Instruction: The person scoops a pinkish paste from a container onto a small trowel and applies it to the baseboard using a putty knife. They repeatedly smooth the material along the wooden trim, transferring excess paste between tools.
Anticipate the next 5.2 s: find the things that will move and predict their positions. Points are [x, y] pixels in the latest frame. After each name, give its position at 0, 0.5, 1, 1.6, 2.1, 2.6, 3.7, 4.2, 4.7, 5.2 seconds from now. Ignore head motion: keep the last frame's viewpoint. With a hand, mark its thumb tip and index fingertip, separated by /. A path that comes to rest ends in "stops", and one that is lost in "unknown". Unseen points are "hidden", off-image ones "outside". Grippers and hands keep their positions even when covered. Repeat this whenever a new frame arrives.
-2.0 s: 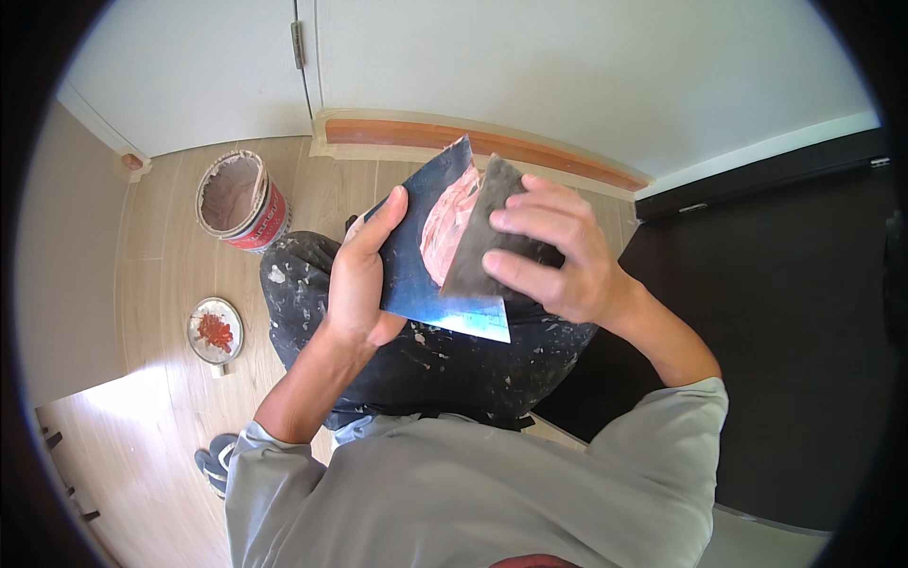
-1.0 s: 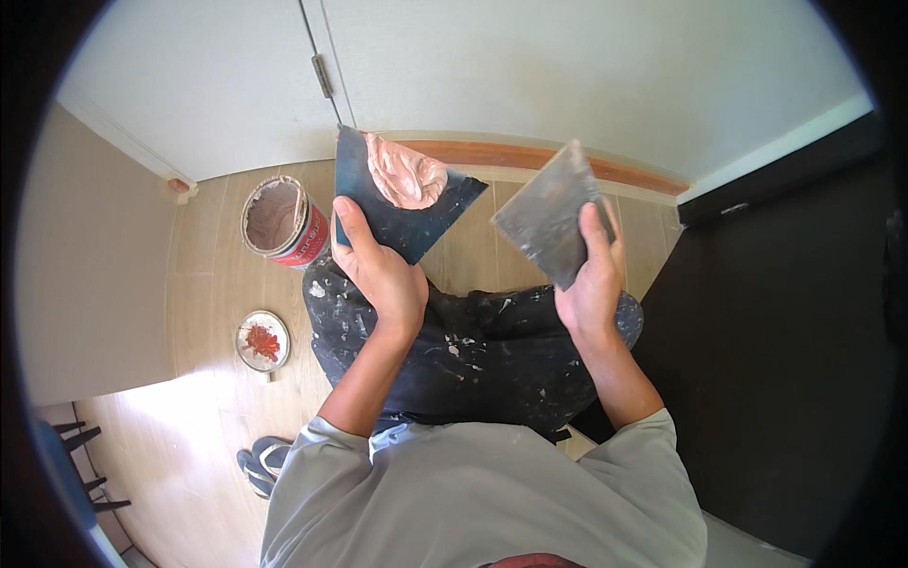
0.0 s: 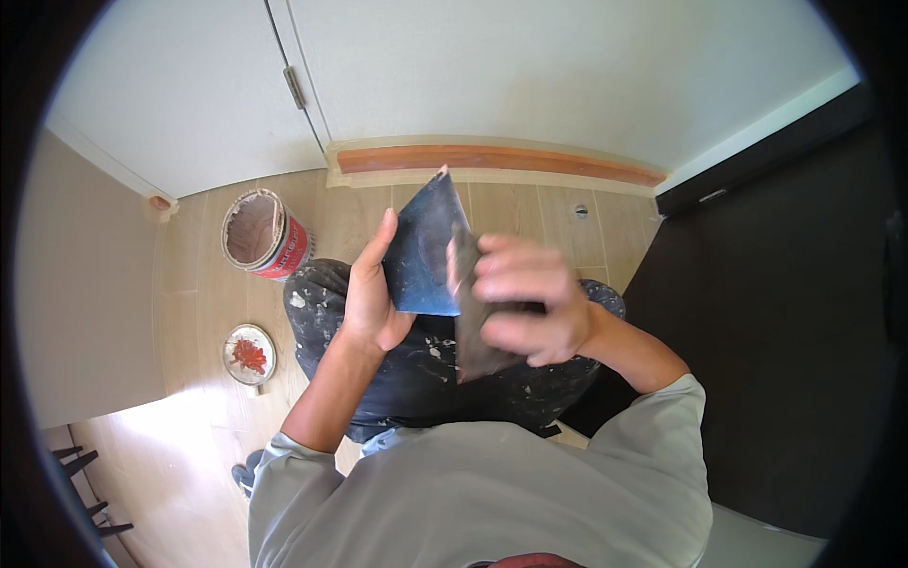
wide blue steel scraper: [426, 253] [422, 259] [422, 251] [430, 270] [431, 251] [419, 248] [422, 211] [398, 242] [432, 181] [370, 198]
gray metal scraper: [485, 308] [522, 186] [486, 187] [529, 180] [491, 218] [478, 246] [498, 188] [503, 158] [434, 242] [478, 218]
left hand: [392, 216]/[431, 220] [396, 217]/[423, 222] [404, 201]/[427, 220] [397, 215]/[432, 217] [413, 196]/[441, 215] [384, 199]/[426, 195] [357, 185]/[394, 168] [428, 229]/[428, 235] [414, 226]/[427, 232] [314, 210]/[346, 198]
right hand: [501, 317]/[491, 311] [548, 222]/[510, 209] [526, 253]/[493, 243] [558, 219]/[516, 205] [545, 251]/[502, 241] [513, 287]/[483, 281] [519, 200]/[502, 179] [527, 156]/[499, 155] [457, 229]/[439, 214] [492, 220]/[488, 206]

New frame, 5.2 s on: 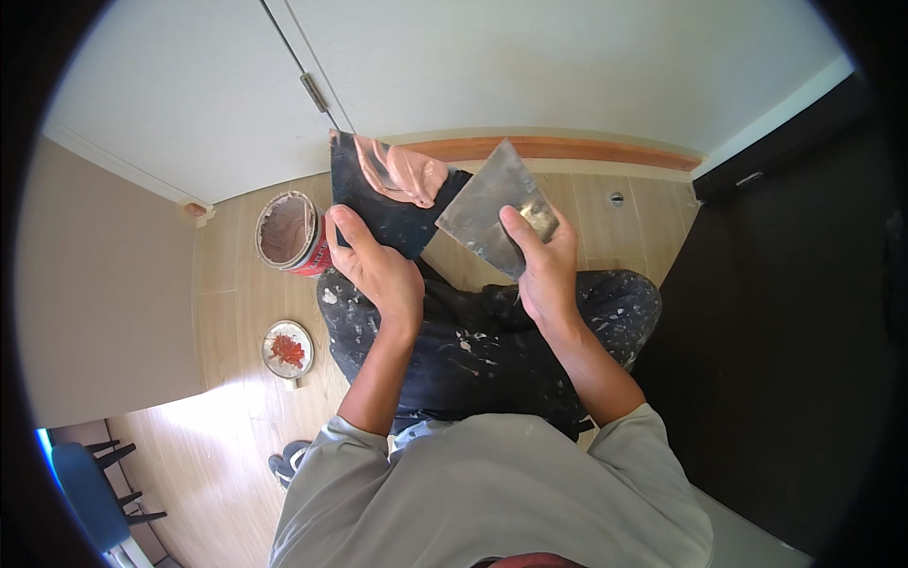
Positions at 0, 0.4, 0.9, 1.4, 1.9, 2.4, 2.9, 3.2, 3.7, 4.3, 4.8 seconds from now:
wide blue steel scraper: [387, 195] [443, 219] [456, 257] [460, 248] [444, 255] [440, 252] [437, 269] [435, 257] [442, 259] [404, 257] [259, 319]
gray metal scraper: [498, 209] [498, 203] [540, 173] [498, 317] [536, 190] [492, 199] [501, 195] [497, 220] [507, 235] [525, 218] [304, 272]
left hand: [333, 209]/[365, 196] [426, 223]/[435, 232] [423, 249]/[425, 249] [429, 214]/[467, 218] [416, 217]/[445, 219] [422, 207]/[445, 223] [395, 214]/[442, 209] [399, 213]/[434, 222] [418, 220]/[449, 227] [353, 238]/[386, 219] [221, 339]/[231, 304]
right hand: [511, 210]/[508, 196] [510, 200]/[505, 189] [564, 179]/[550, 158] [499, 337]/[499, 343] [565, 220]/[527, 213] [540, 243]/[505, 234] [538, 235]/[503, 228] [553, 252]/[513, 244] [557, 280]/[518, 268] [538, 237]/[515, 199] [323, 290]/[300, 266]

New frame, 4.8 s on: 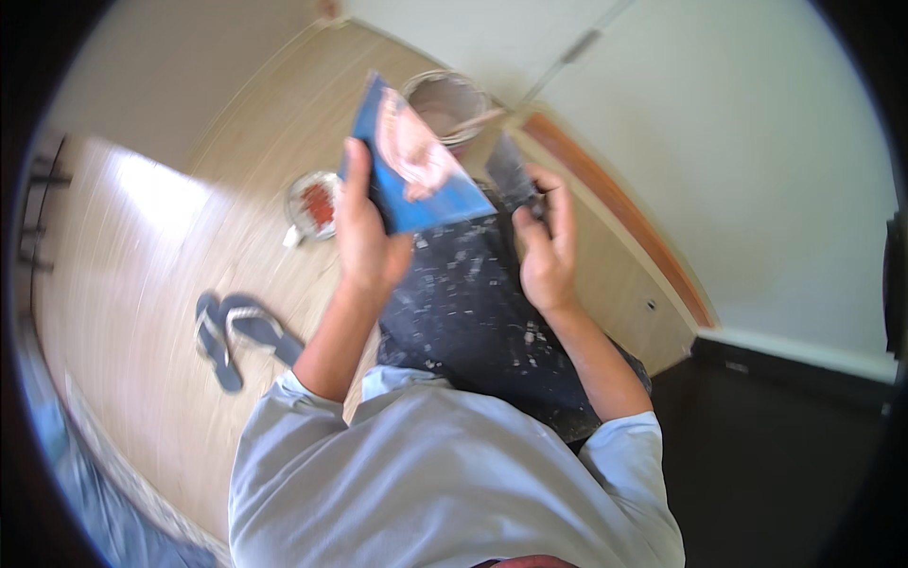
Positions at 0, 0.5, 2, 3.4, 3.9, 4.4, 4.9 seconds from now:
wide blue steel scraper: [409, 168] [260, 238] [271, 216] [287, 224] [281, 225] [252, 209] [268, 211]
gray metal scraper: [514, 177] [349, 210] [348, 227] [317, 188] [316, 180] [339, 255] [336, 258]
left hand: [341, 147]/[382, 123] [230, 241]/[245, 218] [240, 218]/[260, 197] [252, 213]/[271, 210] [250, 208]/[273, 204] [223, 210]/[241, 194] [238, 211]/[256, 197]
right hand: [517, 209]/[515, 169] [356, 200]/[359, 189] [354, 215]/[363, 201] [337, 184]/[320, 174] [344, 202]/[316, 197] [346, 240]/[346, 231] [349, 245]/[347, 241]

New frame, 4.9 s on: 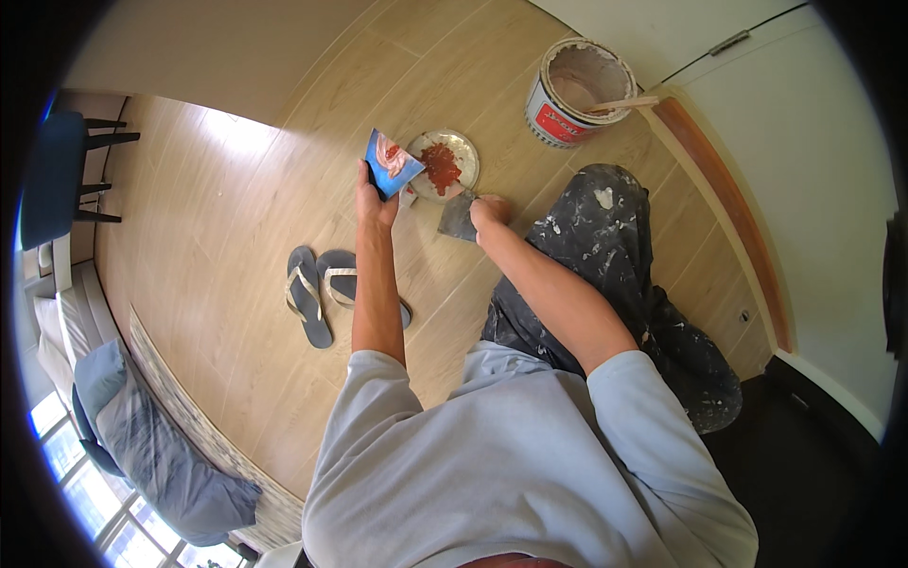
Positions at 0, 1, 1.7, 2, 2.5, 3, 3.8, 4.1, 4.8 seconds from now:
wide blue steel scraper: [390, 163] [407, 168] [671, 217] [727, 269] [758, 298] [770, 258] [787, 272] [776, 237] [792, 253]
gray metal scraper: [458, 217] [442, 144] [752, 220] [795, 313] [806, 325] [829, 328] [798, 322] [781, 320] [792, 302]
left hand: [357, 161]/[378, 149] [362, 147]/[387, 149] [677, 143]/[681, 173] [746, 205]/[747, 233] [781, 241]/[781, 265] [773, 210]/[779, 210] [795, 225]/[794, 236] [782, 185]/[788, 191] [798, 203]/[797, 210]
right hand: [474, 206]/[472, 202] [473, 163]/[440, 155] [767, 278]/[755, 255] [781, 354]/[783, 339] [784, 357]/[794, 350] [824, 355]/[827, 331] [792, 340]/[796, 316] [803, 333]/[795, 314] [800, 317]/[796, 305]

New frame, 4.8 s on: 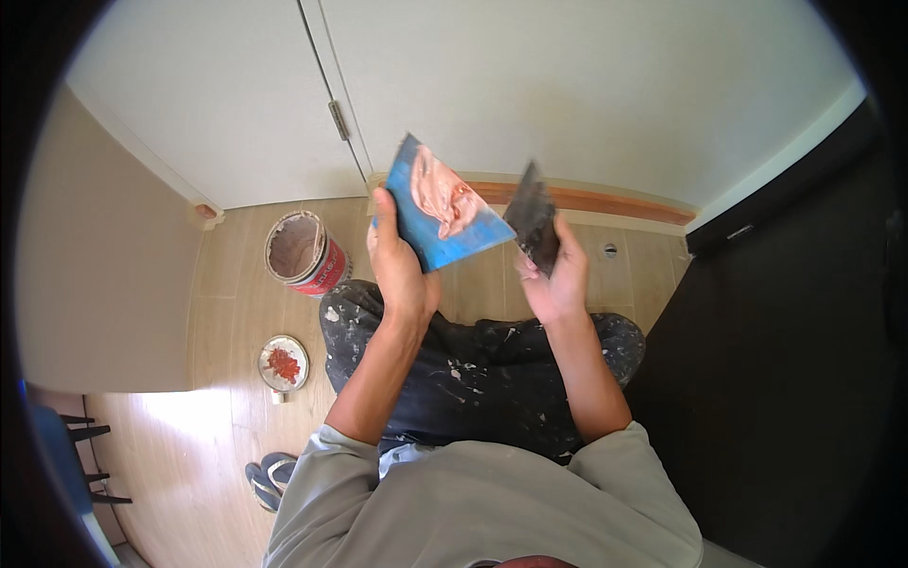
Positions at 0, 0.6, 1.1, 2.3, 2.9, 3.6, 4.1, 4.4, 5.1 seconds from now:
wide blue steel scraper: [437, 209] [433, 197] [461, 263] [450, 283] [436, 283] [425, 242] [441, 240] [444, 242] [456, 240]
gray metal scraper: [532, 217] [506, 235] [554, 222] [499, 226] [480, 260] [523, 221] [471, 226] hidden hidden
left hand: [372, 191]/[411, 179] [393, 209]/[423, 206] [412, 241]/[442, 245] [430, 245]/[449, 254] [411, 239]/[442, 244] [370, 224]/[404, 212] [393, 218]/[427, 209] [393, 220]/[425, 211] [421, 201]/[454, 200]
right hand: [559, 214]/[537, 215] [531, 234]/[518, 232] [579, 225]/[561, 201] [540, 261]/[502, 249] [516, 299]/[481, 286] [535, 275]/[541, 192] [475, 264]/[477, 215] [466, 254]/[460, 217] [495, 199]/[474, 208]

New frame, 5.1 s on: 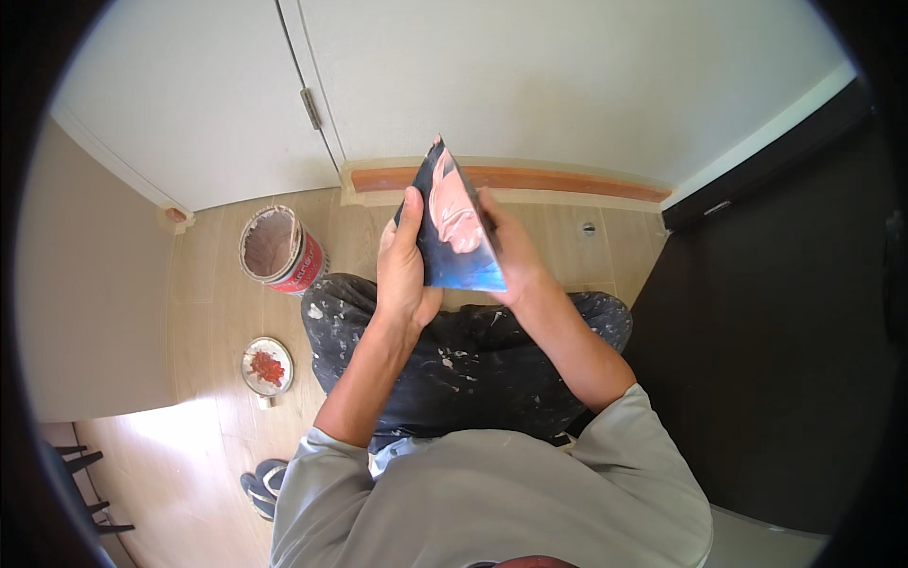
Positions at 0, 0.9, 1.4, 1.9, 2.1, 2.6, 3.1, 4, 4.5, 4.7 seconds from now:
wide blue steel scraper: [453, 227] [424, 187] [368, 209] [425, 222] [448, 254] [431, 251] [438, 253] [438, 263] stops
gray metal scraper: hidden [435, 251] [482, 221] [481, 219] [495, 209] [547, 193] [480, 274] [493, 230] [486, 266] [494, 253]
left hand: [416, 188]/[448, 186] [416, 232]/[434, 224] [311, 220]/[342, 207] [411, 221]/[420, 231] [431, 238]/[435, 240] [387, 232]/[407, 230] [408, 219]/[445, 221] [414, 218]/[438, 231] [405, 216]/[443, 220] [407, 222]/[449, 219]
right hand: [485, 182]/[464, 193] [472, 224]/[442, 220] [500, 222]/[492, 213] [494, 219]/[486, 210] [511, 211]/[500, 201] [568, 199]/[552, 169] [496, 299]/[476, 296] [533, 253]/[494, 237] [517, 302]/[480, 296] [512, 278]/[489, 275]

